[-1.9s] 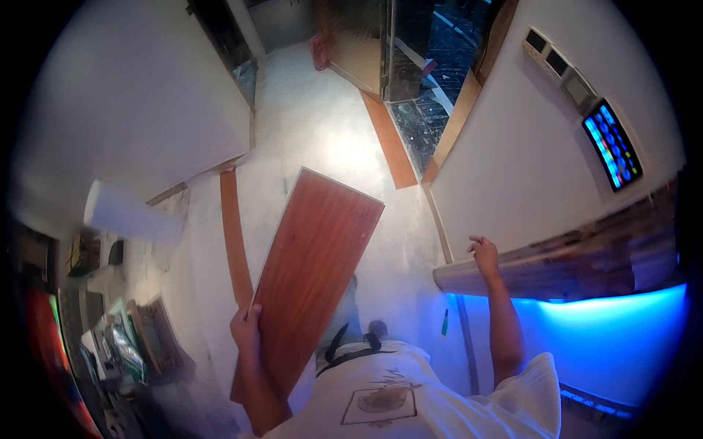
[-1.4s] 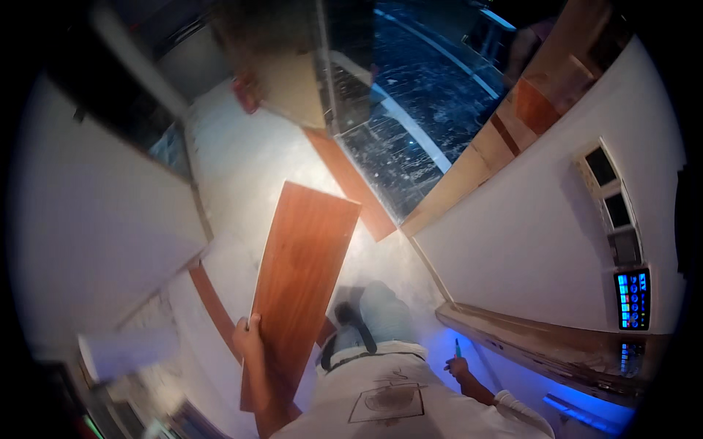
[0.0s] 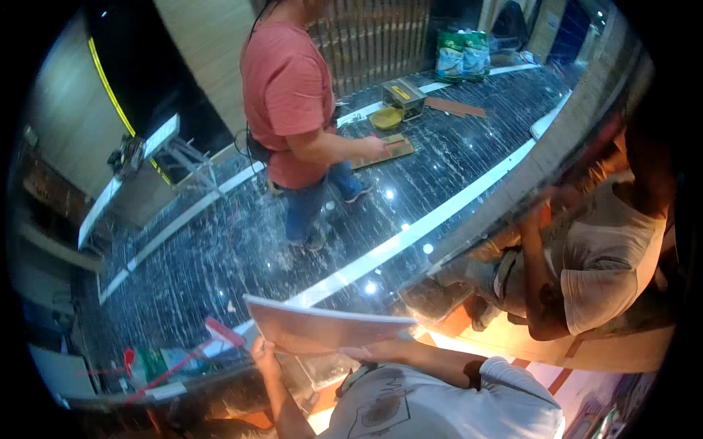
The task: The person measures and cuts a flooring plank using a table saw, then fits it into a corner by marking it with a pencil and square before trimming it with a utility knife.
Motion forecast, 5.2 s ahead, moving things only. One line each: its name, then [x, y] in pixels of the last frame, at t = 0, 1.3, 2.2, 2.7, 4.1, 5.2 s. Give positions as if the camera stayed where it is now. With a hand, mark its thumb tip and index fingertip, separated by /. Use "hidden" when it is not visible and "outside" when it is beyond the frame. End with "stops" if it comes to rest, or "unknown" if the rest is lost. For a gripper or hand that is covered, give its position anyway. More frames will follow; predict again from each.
long reddish-brown flooring plank: [324, 331] [348, 112] [356, 65] [383, 68] [365, 94] [365, 95]
left hand: [269, 340]/[274, 337] [307, 135]/[312, 135] [357, 66]/[347, 70] [389, 67]/[380, 72] [364, 103]/[359, 103] [365, 102]/[360, 103]
right hand: [342, 356]/[332, 336] [348, 111]/[345, 115] [451, 103]/[451, 107] [453, 82]/[455, 85] [391, 87]/[390, 85] [393, 89]/[392, 88]

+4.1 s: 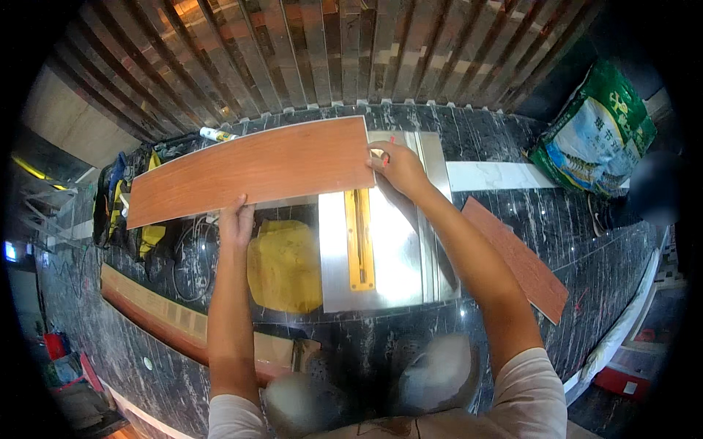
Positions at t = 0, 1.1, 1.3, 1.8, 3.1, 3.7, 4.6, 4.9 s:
long reddish-brown flooring plank: [247, 170] [247, 172] [246, 174] [245, 181] [241, 206] [242, 214] stops
red pencil: [387, 156] [387, 170] [386, 172] [387, 177] [389, 205] [390, 214] [391, 217] [395, 209]
left hand: [242, 195]/[237, 181] [247, 191]/[242, 180] [247, 194]/[241, 182] [248, 200]/[241, 186] [247, 227]/[240, 212] [246, 237]/[241, 221] [246, 239]/[240, 224] [242, 234]/[237, 219]
right hand: [371, 162]/[373, 148] [371, 176]/[373, 163] [371, 177]/[373, 164] [372, 184]/[374, 173] [375, 214]/[376, 201] [374, 227]/[377, 211] [374, 230]/[376, 214] [377, 221]/[379, 209]

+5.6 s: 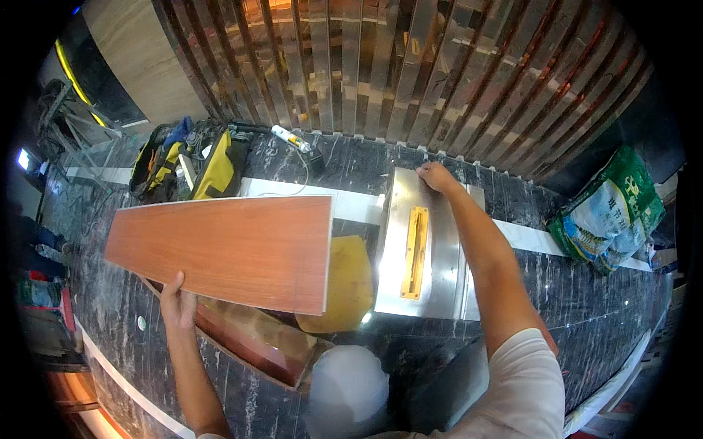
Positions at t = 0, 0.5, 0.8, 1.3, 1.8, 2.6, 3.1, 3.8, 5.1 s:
long reddish-brown flooring plank: [203, 248] [212, 243] [227, 271] [210, 312] [190, 223] [322, 142] [343, 118] [537, 304] [510, 275]
small steel table saw: [431, 248] [391, 266] [384, 266] [374, 268] [431, 274] [440, 288] [446, 320] [432, 314] [432, 314]
left hand: [184, 271]/[179, 252] [173, 259]/[171, 240] [179, 275]/[179, 257] [177, 336]/[173, 314] [128, 257]/[133, 230] [235, 57]/[246, 37] [260, 43]/[293, 13] [544, 265]/[541, 253] [495, 251]/[500, 240]
right hand: [416, 171]/[420, 173] [355, 183]/[351, 183] [410, 217]/[416, 223] [384, 206]/[385, 219] [474, 245]/[464, 260] [475, 307]/[455, 314] [470, 354]/[453, 354] [528, 342]/[514, 345] [501, 303]/[504, 308]

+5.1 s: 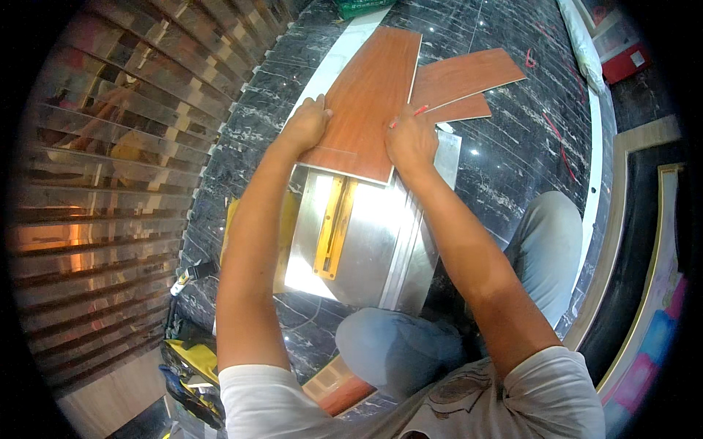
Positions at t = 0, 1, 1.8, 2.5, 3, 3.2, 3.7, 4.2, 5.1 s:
long reddish-brown flooring plank: [365, 99] [365, 91] [362, 95] [360, 101] [356, 106] [356, 109] [358, 107] [356, 109] [586, 416]
red pencil: [413, 114] [405, 117] [402, 120] [399, 123] [396, 130] [395, 134] [399, 133] [419, 118] hidden
left hand: [328, 111]/[320, 97] [324, 115]/[328, 98] [322, 121]/[325, 102] [316, 127]/[320, 108] [313, 134]/[317, 114] [312, 138]/[315, 118] [310, 141]/[310, 119] [303, 123]/[291, 138] unknown
right hand: [394, 123]/[404, 120] [383, 129]/[394, 121] [382, 135]/[391, 125] [376, 141]/[386, 131] [375, 148]/[385, 137] [374, 152]/[384, 139] [373, 151]/[383, 143] [386, 135]/[401, 132] [633, 307]/[616, 261]

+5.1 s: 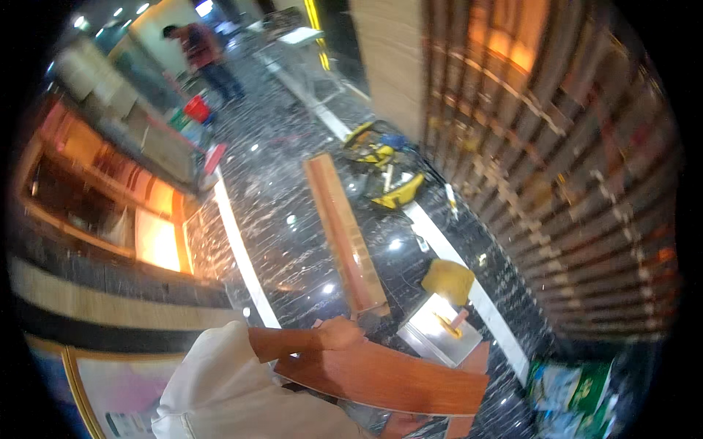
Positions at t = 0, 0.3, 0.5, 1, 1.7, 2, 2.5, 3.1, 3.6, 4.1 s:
long reddish-brown flooring plank: [384, 378] [374, 355] [355, 301] [286, 92] [180, 168] [158, 181] [126, 203] [108, 252] [98, 279] [98, 326]
red pencil: hidden hidden hidden hidden [193, 137] [165, 152] [136, 177] [111, 228] [94, 261] [93, 313]
left hand: [361, 341]/[352, 337] [316, 327]/[316, 323] [272, 286]/[274, 276] [185, 242]/[185, 241] [229, 275]/[235, 281] [189, 255]/[192, 256] [117, 215]/[123, 216] [102, 262]/[107, 261] [92, 289]/[96, 291] [154, 312]/[158, 311]
right hand: [392, 400]/[402, 400] [394, 387]/[425, 380] [404, 311]/[429, 308] [273, 117]/[306, 112] [187, 152]/[194, 146] [163, 169]/[167, 162] [135, 187]/[139, 182] [113, 233]/[114, 230] [95, 266]/[98, 263] [95, 314]/[97, 313]

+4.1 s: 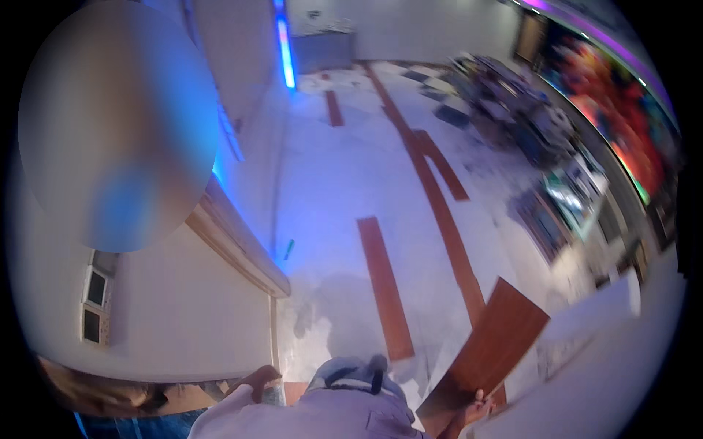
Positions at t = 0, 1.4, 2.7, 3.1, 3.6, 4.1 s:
long reddish-brown flooring plank: [481, 362] [382, 107] [356, 64] [347, 58] [341, 55] [331, 57]
left hand: [279, 377]/[274, 377] [301, 129]/[311, 137] [328, 58]/[327, 60] [319, 57]/[319, 59] stops
right hand: [481, 390]/[478, 393] [401, 104]/[404, 106] [379, 72]/[380, 74] [365, 62]/[366, 64] [359, 59]/[362, 61] [339, 59]/[339, 61]

